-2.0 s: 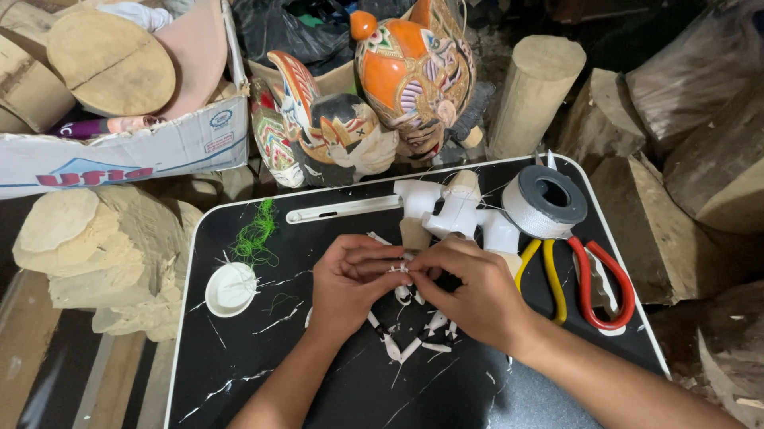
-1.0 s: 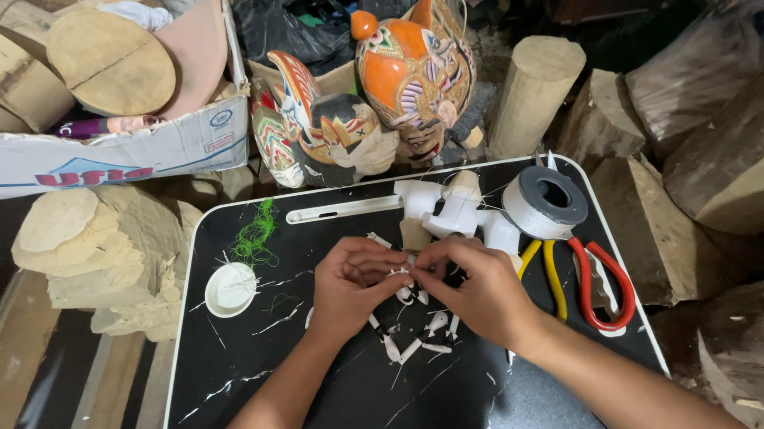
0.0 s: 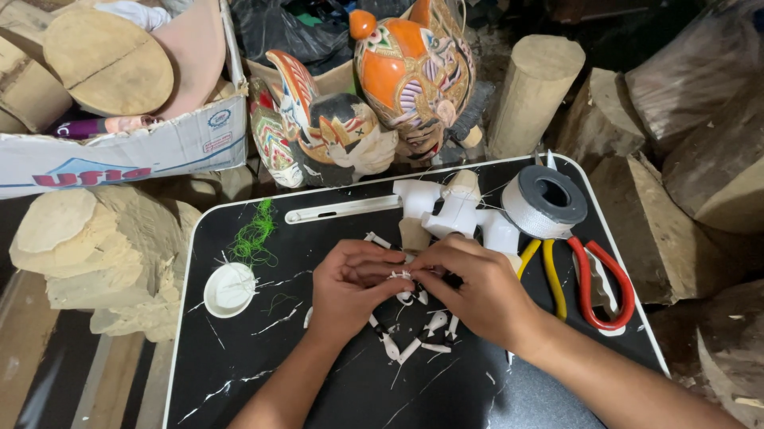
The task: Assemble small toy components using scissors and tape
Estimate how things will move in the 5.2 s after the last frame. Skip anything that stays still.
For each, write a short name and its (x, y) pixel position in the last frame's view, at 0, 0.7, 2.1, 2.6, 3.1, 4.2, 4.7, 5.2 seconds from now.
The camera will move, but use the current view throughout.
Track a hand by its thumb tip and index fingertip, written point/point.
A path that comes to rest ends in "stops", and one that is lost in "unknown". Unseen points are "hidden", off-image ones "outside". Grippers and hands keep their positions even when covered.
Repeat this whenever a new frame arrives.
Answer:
left hand: (411, 285)/(384, 253) (412, 284)/(386, 255) (413, 286)/(387, 260) (412, 287)/(379, 252) (416, 283)/(395, 264) (419, 286)/(389, 260) stops

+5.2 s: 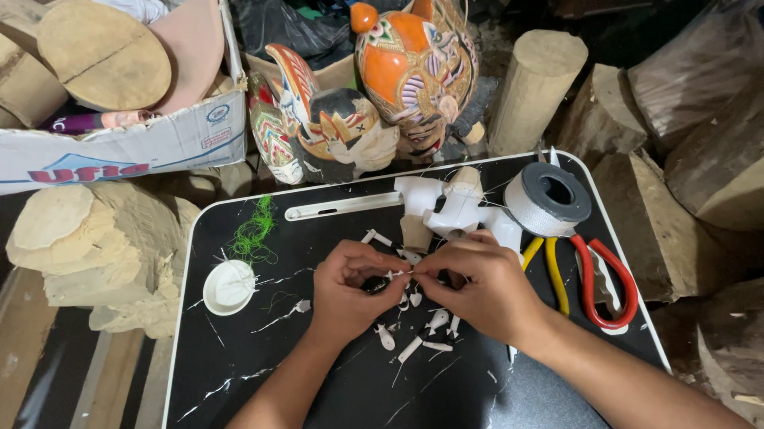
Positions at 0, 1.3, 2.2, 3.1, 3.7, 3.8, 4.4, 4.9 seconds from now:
small white toy part with string: (395, 275) (397, 271) (389, 269) (385, 282) (382, 287) (383, 285) (382, 276) (381, 277)
left hand: (413, 279)/(385, 261) (411, 281)/(382, 260) (406, 273)/(380, 257) (406, 279)/(393, 269) (401, 277)/(409, 268) (408, 277)/(402, 274) (393, 270)/(394, 270) (401, 270)/(398, 267)

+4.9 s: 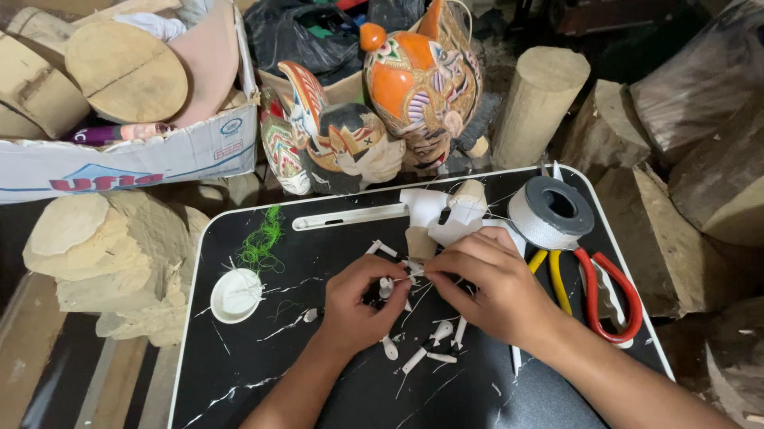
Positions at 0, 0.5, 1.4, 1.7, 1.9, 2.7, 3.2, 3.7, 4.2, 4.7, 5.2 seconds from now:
spool of white string: (552, 212) (552, 212) (541, 208) (540, 207) (538, 201) (443, 208) (439, 214) stops
right hand: (429, 275)/(428, 269) (435, 268)/(434, 260) (501, 238)/(547, 176) (516, 230)/(546, 179) (512, 219)/(552, 181) (432, 249)/(459, 200) (432, 262)/(453, 207) (520, 229)/(533, 200) (530, 301)/(570, 240) (563, 300)/(585, 254) (559, 291)/(602, 228)

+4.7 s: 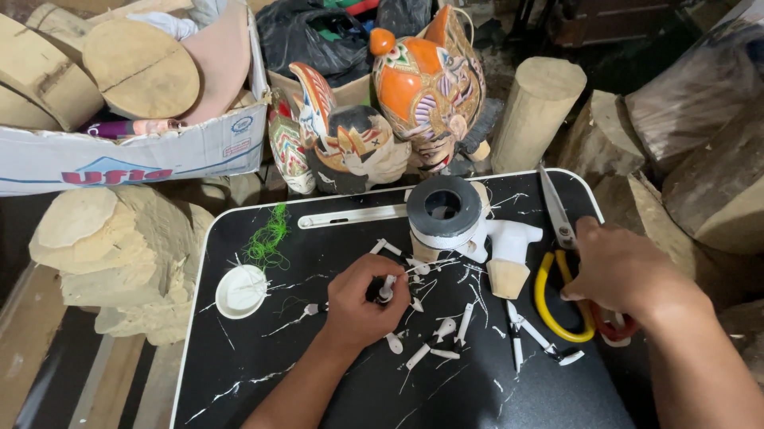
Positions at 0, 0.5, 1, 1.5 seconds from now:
scissors with red and yellow handles: (571, 257) (571, 257) (565, 234) (531, 241)
right hand: (564, 299)/(585, 255) (560, 290)/(601, 229) (562, 244)/(584, 247) (521, 286)/(508, 245)

